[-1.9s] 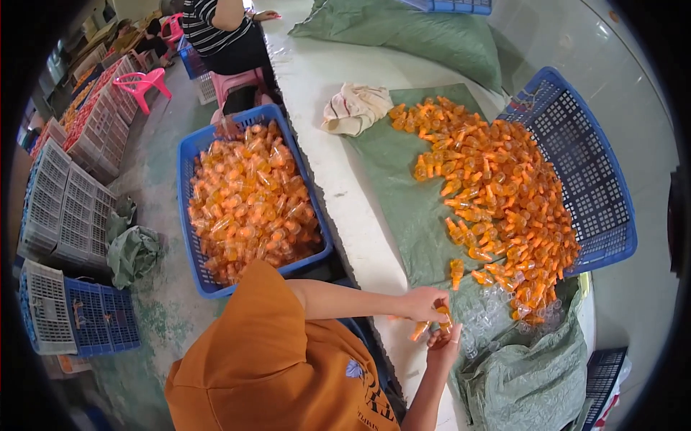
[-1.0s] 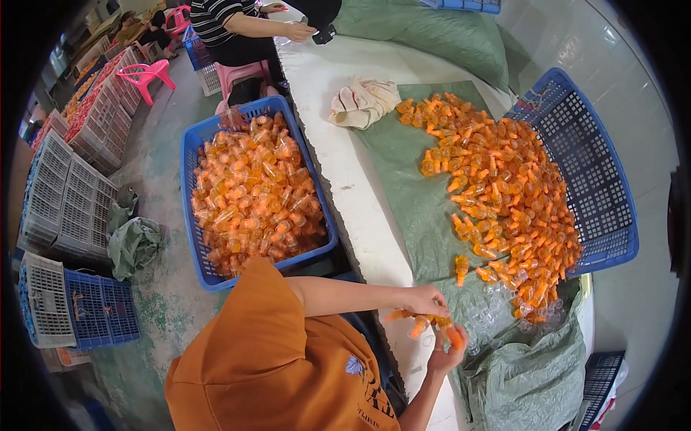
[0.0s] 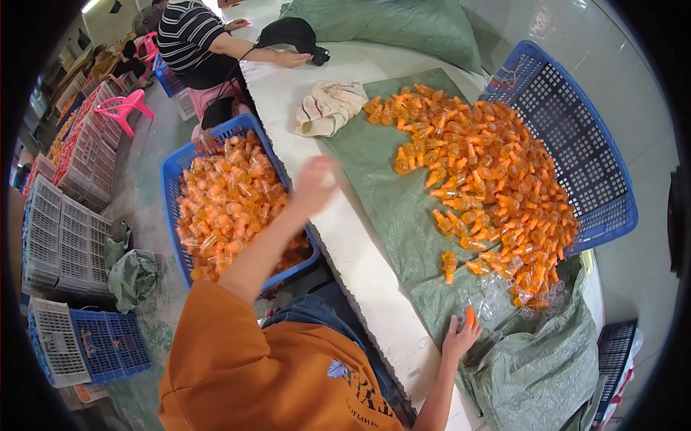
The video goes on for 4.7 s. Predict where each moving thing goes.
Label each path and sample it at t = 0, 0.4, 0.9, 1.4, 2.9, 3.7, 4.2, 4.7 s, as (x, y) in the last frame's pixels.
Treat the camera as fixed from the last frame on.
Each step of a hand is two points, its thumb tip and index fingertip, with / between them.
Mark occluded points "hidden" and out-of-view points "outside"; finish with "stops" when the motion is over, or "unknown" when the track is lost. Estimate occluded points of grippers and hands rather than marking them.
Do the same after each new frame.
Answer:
small orange bottle: (449, 265) (449, 265) (449, 265) (465, 280) (424, 255) (411, 299) hidden hidden
small orange bottle: hidden hidden (450, 244) (450, 244) (449, 231) (443, 307) (440, 313) (426, 310)
left hand: (341, 188)/(338, 171) (468, 277)/(477, 264) (441, 240)/(444, 230) (452, 283)/(454, 271) (454, 246)/(443, 233) (451, 289)/(440, 299) (459, 296)/(445, 293) (437, 291)/(426, 291)
right hand: (457, 320)/(472, 309) (454, 323)/(469, 314) (450, 331)/(470, 321) (478, 344)/(491, 337) (447, 306)/(465, 298) (446, 311)/(456, 304) (451, 307)/(445, 303) (421, 316)/(432, 305)

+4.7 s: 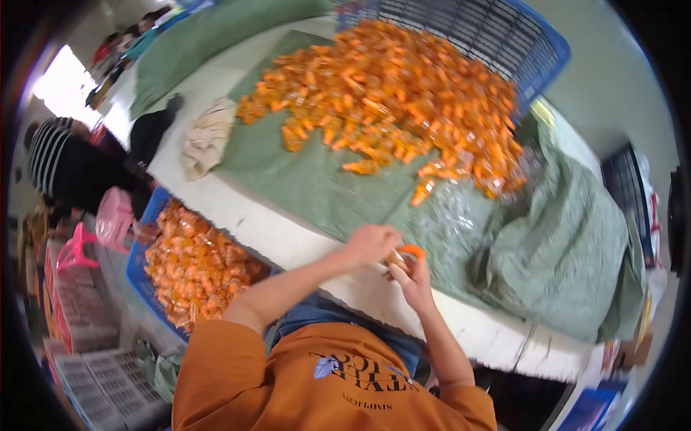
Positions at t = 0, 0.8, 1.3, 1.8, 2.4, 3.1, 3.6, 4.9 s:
small orange bottle: hidden (338, 207) (347, 263) (290, 279) hidden hidden hidden hidden
small orange bottle: (394, 260) (367, 199) (360, 242) (305, 270) hidden hidden hidden hidden
small orange bottle: (363, 167) (381, 188) (386, 230) (316, 243) hidden hidden hidden hidden
small orange bottle: (422, 191) (422, 191) (422, 191) (422, 191) (422, 191) (428, 209) (418, 228) (429, 219)
clear plastic cap: hidden hidden hidden hidden hidden (458, 228) (428, 235) (440, 228)
left hand: (396, 235)/(388, 239) (379, 172)/(374, 161) (380, 211)/(386, 227) (312, 248)/(307, 240) (369, 190)/(355, 189) (429, 190)/(421, 200) (423, 209)/(408, 216) (431, 196)/(416, 213)
right hand: (394, 267)/(400, 250) (420, 229)/(430, 206) (397, 241)/(404, 232) (397, 251)/(394, 238) (447, 263)/(458, 247) (444, 241)/(462, 222) (418, 236)/(424, 224) (428, 229)/(437, 217)

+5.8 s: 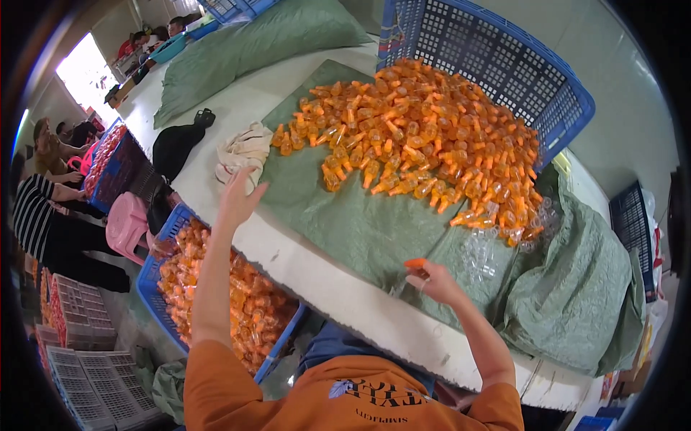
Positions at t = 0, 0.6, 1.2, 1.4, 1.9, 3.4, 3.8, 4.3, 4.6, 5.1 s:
pile of small orange bottles: (426, 140) (422, 141) (422, 143) (428, 148) (448, 165) (481, 180) stops
small orange bottle: hidden hidden hidden hidden hidden (422, 289) (388, 289) (388, 296) (389, 308) hidden
small orange bottle: hidden hidden hidden hidden hidden hidden hidden (418, 264) (421, 280) (307, 273)
left hand: (264, 186)/(253, 167) (324, 124)/(305, 111) (370, 173)/(356, 155) (385, 192)/(372, 174) (385, 214)/(381, 192) (424, 270)/(414, 285) (409, 252)/(398, 250) (411, 256)/(410, 257) (421, 265)/(417, 277) (302, 261)/(295, 261)
right hand: (411, 278)/(410, 265) (398, 164)/(395, 151) (382, 153)/(389, 140) (400, 170)/(406, 152) (478, 225)/(481, 208) (428, 300)/(436, 288) (422, 287)/(431, 276) (450, 279)/(462, 257) (425, 293)/(437, 274) (423, 287)/(424, 274)

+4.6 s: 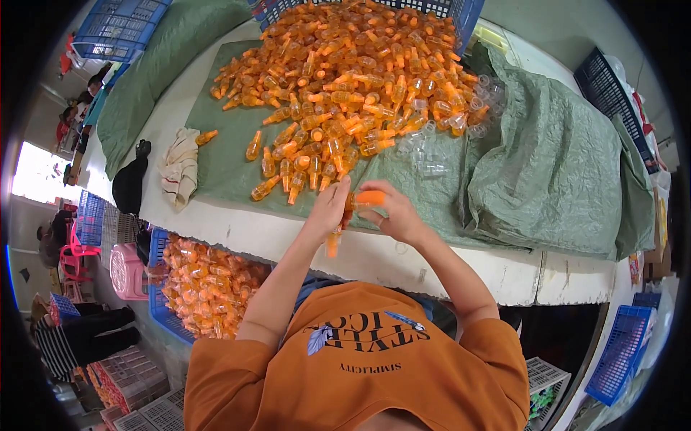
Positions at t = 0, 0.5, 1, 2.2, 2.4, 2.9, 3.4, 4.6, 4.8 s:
small orange bottle: (353, 200) (255, 234) hidden hidden hidden hidden hidden hidden hidden
small orange bottle: hidden hidden hidden (358, 202) (349, 200) (329, 193) (344, 227) (282, 251) hidden
small orange bottle: hidden hidden hidden hidden hidden (341, 165) (372, 193) (288, 222) hidden
left hand: (348, 185)/(351, 199) (244, 226)/(241, 228) (295, 170)/(288, 154) (345, 170)/(344, 175) (338, 147)/(337, 154) (349, 146)/(339, 149) (363, 171)/(358, 185) (266, 209)/(266, 211) (218, 243)/(210, 244)
right hand: (362, 212)/(365, 188) (361, 206)/(361, 193) (401, 194)/(404, 177) (351, 212)/(359, 201) (347, 214)/(358, 195) (365, 211)/(372, 190) (372, 202)/(378, 187) (332, 237)/(330, 222) (384, 187)/(391, 165)

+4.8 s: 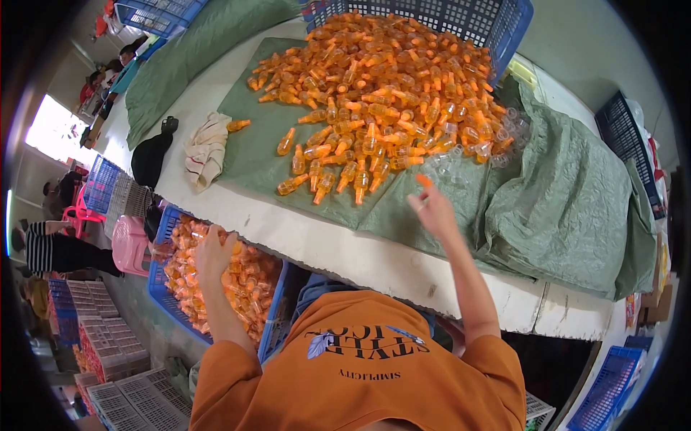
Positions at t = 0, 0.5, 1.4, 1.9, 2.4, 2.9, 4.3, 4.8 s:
small orange bottle: (292, 184) (295, 175) (373, 216) hidden hidden hidden hidden hidden
small orange bottle: hidden hidden hidden hidden hidden hidden (382, 238) (346, 223)
left hand: (237, 227)/(228, 227) (298, 185)/(287, 175) (377, 171)/(375, 182) (337, 174)/(316, 155) (365, 186)/(340, 161) (362, 192)/(341, 178) (373, 216)/(365, 226) (351, 181)/(335, 185)
right hand: (409, 200)/(419, 180) (420, 179)/(433, 168) (384, 219)/(389, 206) (438, 157)/(452, 143) (422, 193)/(429, 178) (417, 213)/(417, 199) (374, 237)/(383, 231) (397, 194)/(414, 179)

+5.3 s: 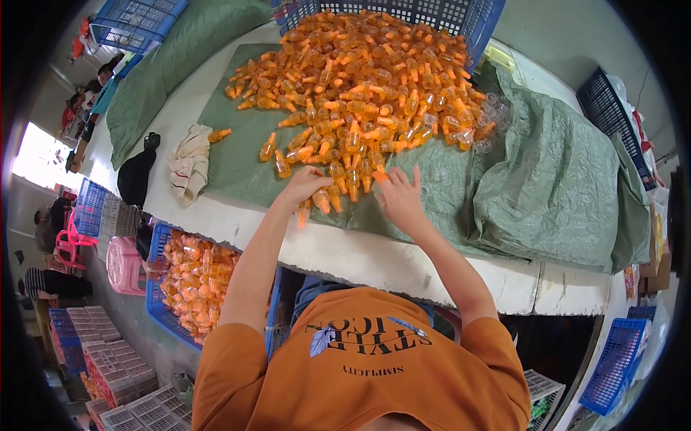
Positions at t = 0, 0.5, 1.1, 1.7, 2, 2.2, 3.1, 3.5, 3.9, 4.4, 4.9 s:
small orange bottle: (303, 212) (329, 238) (338, 272) (316, 288) hidden hidden hidden hidden hidden hidden hidden
small orange bottle: (321, 200) (342, 220) (357, 257) (338, 277) hidden hidden hidden hidden hidden hidden hidden
small orange bottle: hidden (362, 201) (361, 214) (348, 246) (245, 279) hidden hidden hidden hidden hidden hidden
small orange bottle: hidden hidden hidden hidden hidden hidden (345, 192) (370, 211) (378, 222) (363, 224) (348, 226)
small orange bottle: hidden hidden hidden hidden hidden hidden (367, 172) (367, 172) (367, 172) (375, 183) (383, 195)
clear plastic cap: hidden hidden hidden hidden hidden hidden (412, 209) (401, 217) (387, 227) hidden hidden
left hand: (330, 175)/(325, 178) (349, 187)/(356, 196) (359, 230)/(355, 223) (340, 248)/(339, 238) (249, 280)/(238, 276) (235, 270)/(221, 268) (355, 188)/(345, 176) (366, 181)/(368, 204) (372, 196)/(363, 206) (372, 173)/(361, 160) (375, 179)/(369, 187)
right hand: (381, 190)/(382, 178) (376, 216)/(376, 205) (374, 222)/(376, 217) (355, 257)/(356, 239) (377, 237)/(373, 224) (405, 229)/(403, 220) (405, 215)/(414, 201) (383, 222)/(388, 209) (373, 230)/(380, 215) (394, 200)/(403, 182) (391, 208)/(398, 189)

